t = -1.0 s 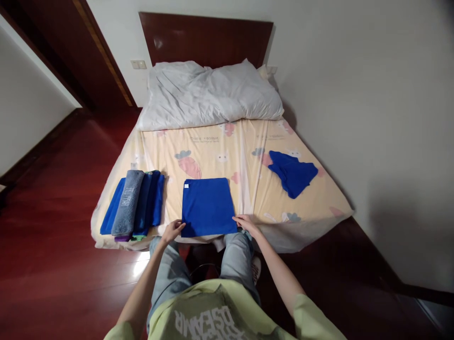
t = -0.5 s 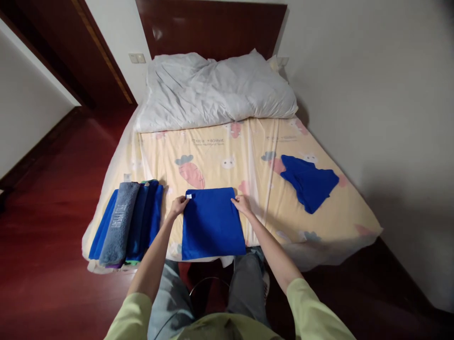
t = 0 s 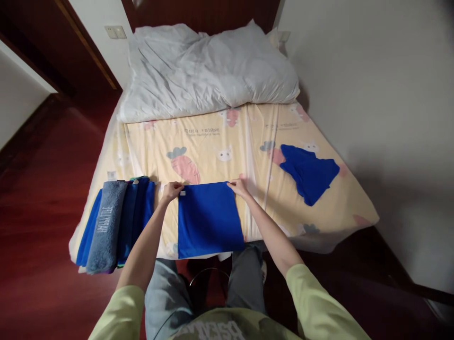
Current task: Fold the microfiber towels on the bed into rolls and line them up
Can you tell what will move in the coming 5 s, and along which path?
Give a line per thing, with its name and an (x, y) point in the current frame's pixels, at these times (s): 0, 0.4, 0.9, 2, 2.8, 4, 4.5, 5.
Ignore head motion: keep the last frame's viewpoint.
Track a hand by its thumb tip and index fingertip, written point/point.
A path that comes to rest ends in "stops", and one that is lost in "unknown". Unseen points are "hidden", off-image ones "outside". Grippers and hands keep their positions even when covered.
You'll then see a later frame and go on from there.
left hand: (184, 187)/(183, 187) (184, 187)/(182, 187) (182, 179)/(183, 180) (199, 240)/(203, 224) (176, 254)/(189, 239) (178, 237)/(179, 234) stops
right hand: (227, 183)/(228, 187) (226, 184)/(228, 185) (228, 177)/(228, 176) (222, 223)/(216, 210) (248, 245)/(233, 237) (242, 231)/(244, 236) (241, 229)/(240, 226) (241, 227)/(240, 225)

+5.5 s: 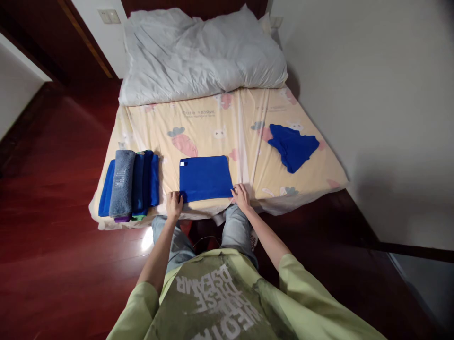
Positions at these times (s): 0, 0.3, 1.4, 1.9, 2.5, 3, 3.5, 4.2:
left hand: (181, 196)/(181, 194) (183, 200)/(189, 195) (179, 209)/(188, 199) (180, 200)/(182, 196) (180, 194)/(180, 195) (181, 195)/(180, 196) (180, 196)/(177, 192) (183, 202)/(185, 192)
right hand: (233, 190)/(231, 187) (234, 197)/(227, 191) (236, 201)/(227, 197) (235, 196)/(229, 191) (231, 188)/(231, 190) (230, 188)/(230, 190) (231, 189)/(233, 184) (233, 197)/(228, 187)

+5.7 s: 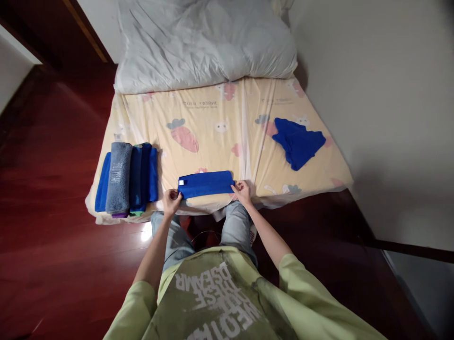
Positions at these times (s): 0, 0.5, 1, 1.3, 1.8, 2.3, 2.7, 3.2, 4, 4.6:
blue microfiber towel with white tag: (206, 184) (206, 184) (206, 183) (206, 182) (206, 180) (206, 180) (205, 180) (175, 177) (162, 175) (161, 176)
left hand: (180, 193)/(178, 192) (181, 194)/(185, 190) (181, 193)/(182, 186) (178, 184)/(178, 185) (179, 179)/(177, 177) (184, 188)/(187, 181) (180, 187)/(185, 184) (171, 209)/(178, 201) (170, 199)/(171, 194) (216, 228)/(220, 223)
right hand: (233, 185)/(236, 186) (234, 187)/(228, 185) (233, 188)/(230, 183) (232, 181)/(233, 185) (229, 178)/(232, 179) (225, 186)/(223, 180) (229, 179)/(223, 178) (180, 154)/(177, 159) (168, 157)/(160, 158) (287, 162)/(285, 158)

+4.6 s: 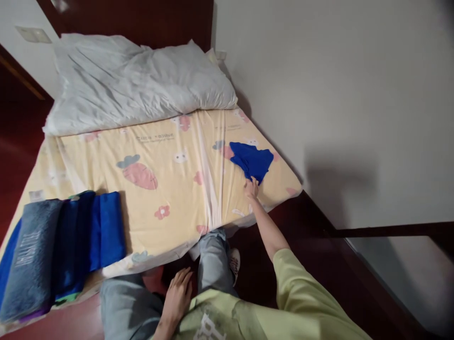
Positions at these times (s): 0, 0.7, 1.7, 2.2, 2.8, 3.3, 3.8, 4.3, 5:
long blue microfiber towel: (253, 162) (252, 164) (274, 176) (277, 207) (254, 208) (225, 184) (227, 199) (217, 223) (200, 169)
left hand: (188, 281)/(193, 271) (182, 283)/(186, 277) (235, 217)/(236, 199) (243, 232)/(250, 221) (172, 227)/(181, 219) (86, 202)/(100, 190) (84, 214)/(89, 206) (44, 243)/(45, 230) (65, 158)/(64, 156)
right hand: (248, 185)/(245, 180) (261, 189)/(259, 184) (353, 172)/(340, 151) (394, 256)/(381, 255) (426, 214)/(404, 202) (363, 182)/(342, 176) (354, 186)/(349, 182) (341, 205)/(340, 201) (297, 154)/(294, 150)

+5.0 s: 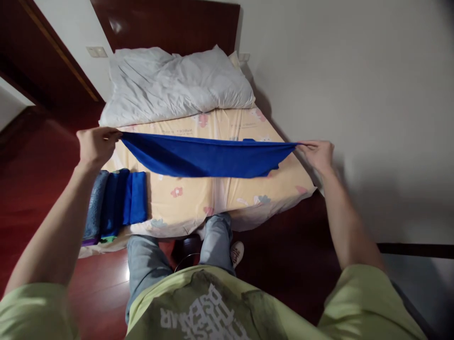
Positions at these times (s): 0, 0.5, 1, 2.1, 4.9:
long blue microfiber towel: (211, 157) (211, 183) (210, 193) (208, 194) (209, 189)
left hand: (121, 134)/(119, 134) (147, 210)/(154, 208) (159, 198)/(161, 198) (162, 179)/(161, 179) unknown
right hand: (297, 145)/(295, 142) (271, 194)/(268, 193) (263, 189)/(259, 184) (246, 172)/(250, 172) (213, 209)/(212, 209)

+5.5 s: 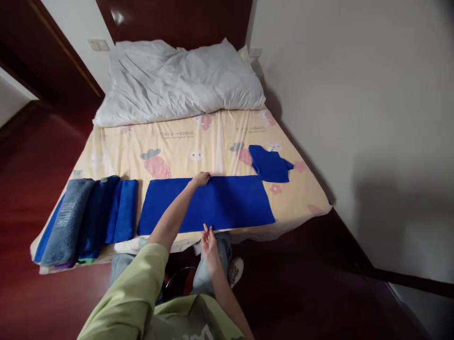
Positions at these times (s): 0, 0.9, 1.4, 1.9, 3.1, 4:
long blue microfiber towel: (208, 202) (209, 202) (210, 202) (209, 202) (164, 203) (152, 197)
left hand: (208, 179)/(211, 178) (210, 175)/(210, 174) (212, 173)/(211, 173) (209, 173)/(210, 172) (65, 154)/(81, 154) (78, 156)/(81, 157)

